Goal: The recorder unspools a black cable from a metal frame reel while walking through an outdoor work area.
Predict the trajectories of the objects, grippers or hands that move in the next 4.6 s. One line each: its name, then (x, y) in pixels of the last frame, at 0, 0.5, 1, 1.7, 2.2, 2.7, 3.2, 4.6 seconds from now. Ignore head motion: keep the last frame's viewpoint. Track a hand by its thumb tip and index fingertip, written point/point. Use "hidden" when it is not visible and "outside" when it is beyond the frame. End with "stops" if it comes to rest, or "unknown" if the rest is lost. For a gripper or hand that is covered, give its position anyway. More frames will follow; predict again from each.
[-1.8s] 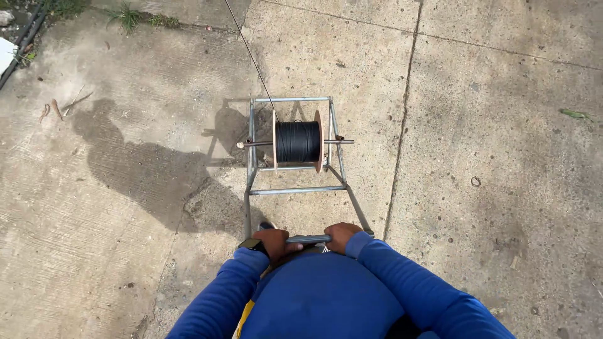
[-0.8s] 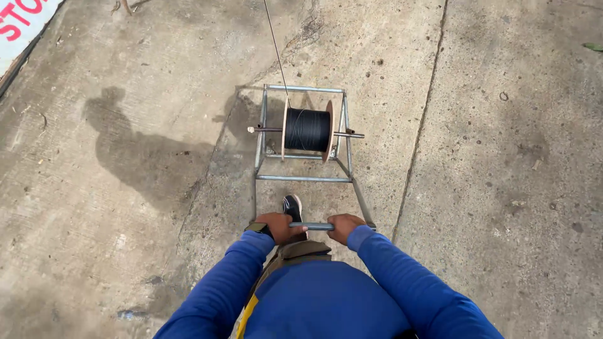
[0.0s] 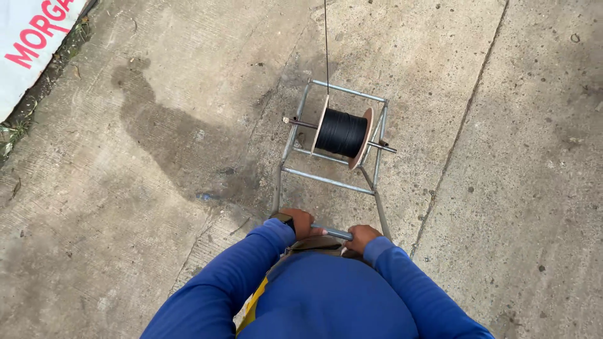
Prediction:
metal frame cable reel: (338, 138) (301, 231) (254, 319) outside outside outside outside outside
black cable: (327, 49) (299, 157) (234, 232) outside outside outside outside outside
left hand: (327, 232)/(305, 226) outside/(287, 329) outside outside outside outside outside outside
right hand: (347, 243)/(350, 238) (332, 331)/(339, 326) outside outside outside outside outside outside

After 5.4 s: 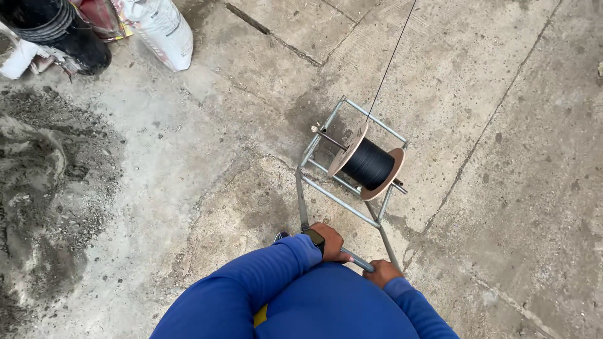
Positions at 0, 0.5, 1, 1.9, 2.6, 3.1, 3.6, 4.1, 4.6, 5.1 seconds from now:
metal frame cable reel: (364, 168) (341, 249) (285, 332) outside outside outside outside outside outside outside
black cable: (391, 61) (369, 156) (313, 239) outside outside outside outside outside outside outside
left hand: (351, 261)/(329, 247) outside outside outside outside outside outside outside unknown
right hand: (364, 273)/(368, 272) outside outside outside outside outside outside outside outside outside

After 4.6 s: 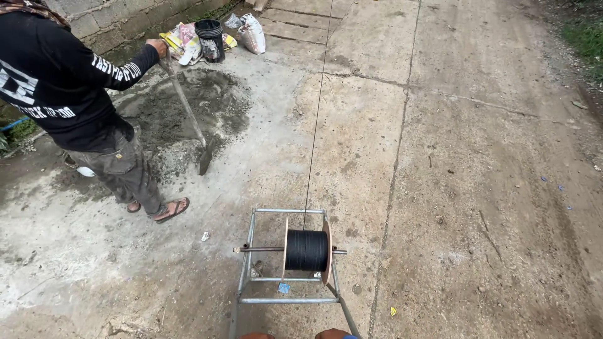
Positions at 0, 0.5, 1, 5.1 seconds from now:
metal frame cable reel: (301, 254) (292, 243) (312, 205) (342, 141)
black cable: (318, 113) (308, 107) (316, 123) (439, 69)
right hand: outside (309, 322)/(316, 323) (318, 285)/(316, 282) (439, 66)/(436, 70)

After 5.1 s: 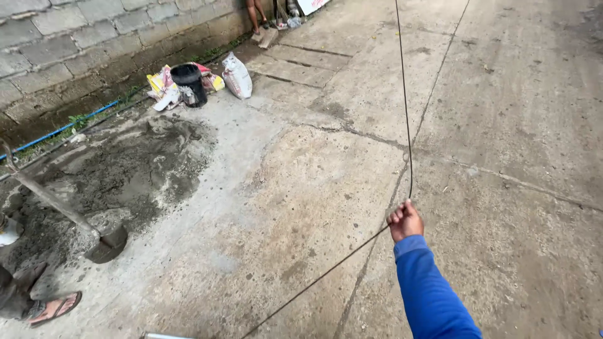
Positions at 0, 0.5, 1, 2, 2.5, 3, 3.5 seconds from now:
black cable: (408, 201) (462, 176) (420, 181) (387, 84) (401, 48) (405, 17) outside
right hand: (409, 193)/(403, 201) (465, 173)/(459, 177) (421, 183)/(415, 181) (384, 98)/(382, 101) (406, 42)/(397, 46) (406, 18)/(402, 20) outside

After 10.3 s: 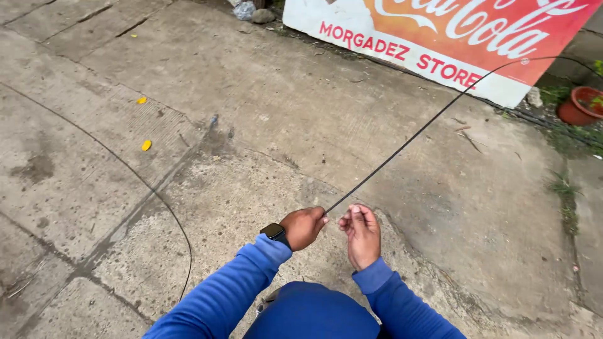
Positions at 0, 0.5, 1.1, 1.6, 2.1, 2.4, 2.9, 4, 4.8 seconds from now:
black cable: (339, 202) (229, 135) (118, 57) (45, 10) outside outside outside outside outside
left hand: (327, 220)/(320, 220) (226, 145)/(221, 151) (95, 71)/(96, 75) (27, 22)/(28, 24) outside outside outside outside outside
right hand: (357, 211)/(351, 209) (238, 121)/(230, 130) (146, 36)/(142, 40) outside outside outside outside outside outside

